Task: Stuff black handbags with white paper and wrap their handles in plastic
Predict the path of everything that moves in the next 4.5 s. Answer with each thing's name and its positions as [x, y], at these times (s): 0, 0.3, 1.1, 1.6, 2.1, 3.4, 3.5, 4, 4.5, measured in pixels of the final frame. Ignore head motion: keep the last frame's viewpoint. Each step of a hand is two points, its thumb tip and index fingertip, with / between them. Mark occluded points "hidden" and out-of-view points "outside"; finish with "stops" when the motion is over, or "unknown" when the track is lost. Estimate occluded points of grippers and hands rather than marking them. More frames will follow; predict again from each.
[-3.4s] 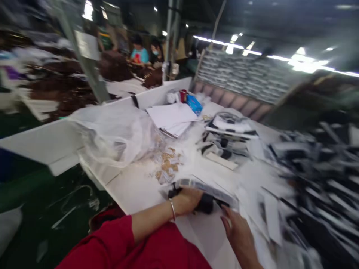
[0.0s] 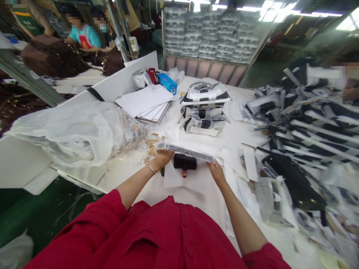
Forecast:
black handbag with gold clasp: [185, 164] [184, 166] [190, 181] [187, 183] [188, 181] [188, 174] [188, 173] [189, 170] [189, 170]
left hand: [172, 153]/[176, 151] [170, 165]/[177, 154] [179, 168]/[183, 169] [181, 178]/[183, 167] [176, 183]/[181, 171] [175, 181]/[185, 177] [175, 182]/[185, 178] [180, 183]/[184, 174] [184, 186]/[187, 174]
right hand: [208, 160]/[207, 159] [208, 158]/[206, 158] [217, 166]/[219, 165] [197, 188]/[197, 176] [196, 199]/[196, 183] [191, 189]/[185, 179] [191, 191]/[185, 180] [194, 188]/[189, 177] outside

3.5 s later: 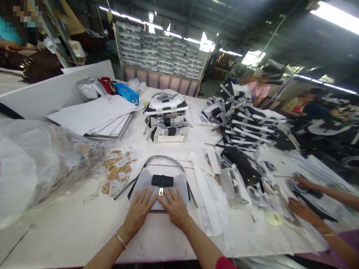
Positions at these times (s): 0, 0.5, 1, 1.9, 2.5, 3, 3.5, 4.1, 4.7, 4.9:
long white foam strip: hidden hidden hidden hidden hidden [235, 264] [168, 206] [167, 206] stops
left hand: [147, 205]/[157, 195] [153, 204]/[156, 191] [157, 205]/[160, 189] unknown
right hand: [166, 208]/[158, 197] [168, 203]/[162, 192] outside outside unknown

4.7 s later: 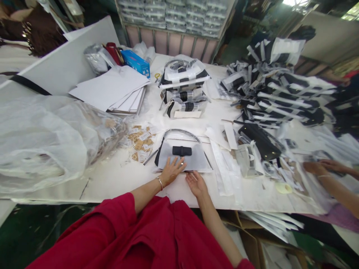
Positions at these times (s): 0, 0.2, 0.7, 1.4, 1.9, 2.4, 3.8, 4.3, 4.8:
long white foam strip: [186, 172] [185, 172] [182, 169] [180, 174] [179, 174] [181, 177] [188, 177] [186, 178] [185, 179]
white rectangular paper card: [231, 135] [231, 135] [231, 135] [231, 135] [231, 135] [231, 135] [187, 158] [182, 167] [184, 165]
left hand: [177, 169]/[186, 164] [177, 169]/[186, 164] [176, 168]/[185, 162] [176, 183]/[177, 188] [184, 170]/[183, 172] [184, 172]/[181, 171] [186, 172]/[182, 172] [187, 173]/[183, 172] [186, 174]/[184, 174]
right hand: [193, 169]/[192, 172] [195, 165]/[191, 169] [189, 164]/[189, 163] [186, 167]/[188, 168] [189, 167]/[187, 168] [199, 180]/[197, 183] [202, 164]/[195, 155] [195, 173]/[186, 168] [192, 179]/[186, 169]

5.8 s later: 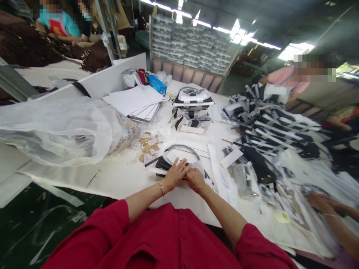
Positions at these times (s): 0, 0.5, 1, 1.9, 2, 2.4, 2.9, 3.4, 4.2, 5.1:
black handbag with gold clasp: [179, 166] [181, 165] [185, 165] [189, 162] [189, 162] [190, 163] [189, 164] [189, 164] [184, 155] [188, 161]
long white foam strip: [178, 176] [179, 172] [183, 170] [186, 168] [186, 169] [187, 170] [185, 170] [187, 169] [182, 156] [189, 172]
white rectangular paper card: [177, 161] [178, 159] [182, 160] [189, 159] [189, 159] [189, 159] [188, 159] [189, 159] hidden [189, 161]
translucent wrapping strip: hidden hidden [225, 187] [225, 187] [225, 187] [225, 187] [225, 187] [227, 188] [205, 182] [199, 193]
left hand: [184, 177]/[191, 165] [176, 169]/[183, 166] [181, 168]/[187, 165] [183, 167]/[187, 162] [183, 167]/[187, 162] [183, 167]/[187, 162] [182, 168]/[187, 163] [181, 168]/[187, 162] [175, 160]/[173, 153] [185, 167]/[189, 164]
right hand: [187, 176]/[184, 171] [188, 174]/[185, 169] [191, 173]/[190, 165] [228, 193]/[224, 195] [240, 197]/[236, 197] [281, 215]/[285, 215] [288, 210]/[287, 212] [227, 184]/[225, 183] [204, 189]/[202, 190] [211, 199]/[209, 198]

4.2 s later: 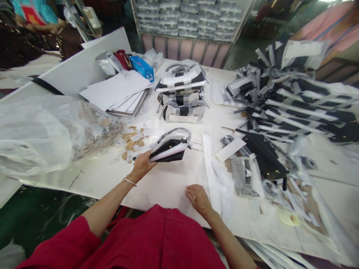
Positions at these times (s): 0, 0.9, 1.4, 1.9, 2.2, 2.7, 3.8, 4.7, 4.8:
black handbag with gold clasp: [167, 152] [171, 159] [172, 164] [174, 163] [174, 165] [171, 165] stops
long white foam strip: [164, 154] [171, 171] [171, 181] [173, 181] [173, 181] [169, 181] [165, 181] [164, 185] [164, 181]
white rectangular paper card: hidden [172, 158] [174, 169] stops
translucent wrapping strip: [194, 179] [184, 193] [188, 150] [185, 149] [188, 150] [184, 160] [182, 169] [181, 175] [181, 173]
left hand: [156, 159]/[154, 151] [167, 166]/[172, 162] [168, 180]/[173, 172] [169, 181]/[174, 171] [171, 181]/[174, 171] [175, 188]/[177, 171] [171, 179]/[180, 176] [174, 181]/[181, 178] [175, 180]/[181, 178]
right hand: [189, 190]/[187, 190] [195, 201]/[195, 199] [182, 149]/[184, 148] [180, 147]/[182, 145] [183, 151]/[186, 151] [183, 161]/[183, 159] [176, 186]/[173, 178] [170, 186]/[171, 190] [170, 185]/[172, 188]

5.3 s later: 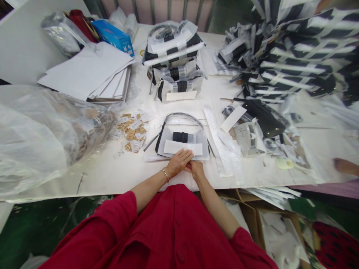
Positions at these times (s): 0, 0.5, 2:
left hand: [188, 162]/[193, 156] [187, 160]/[193, 155] [190, 153]/[188, 142]
right hand: [187, 159]/[189, 160] [197, 189]/[192, 184] [190, 141]/[191, 143]

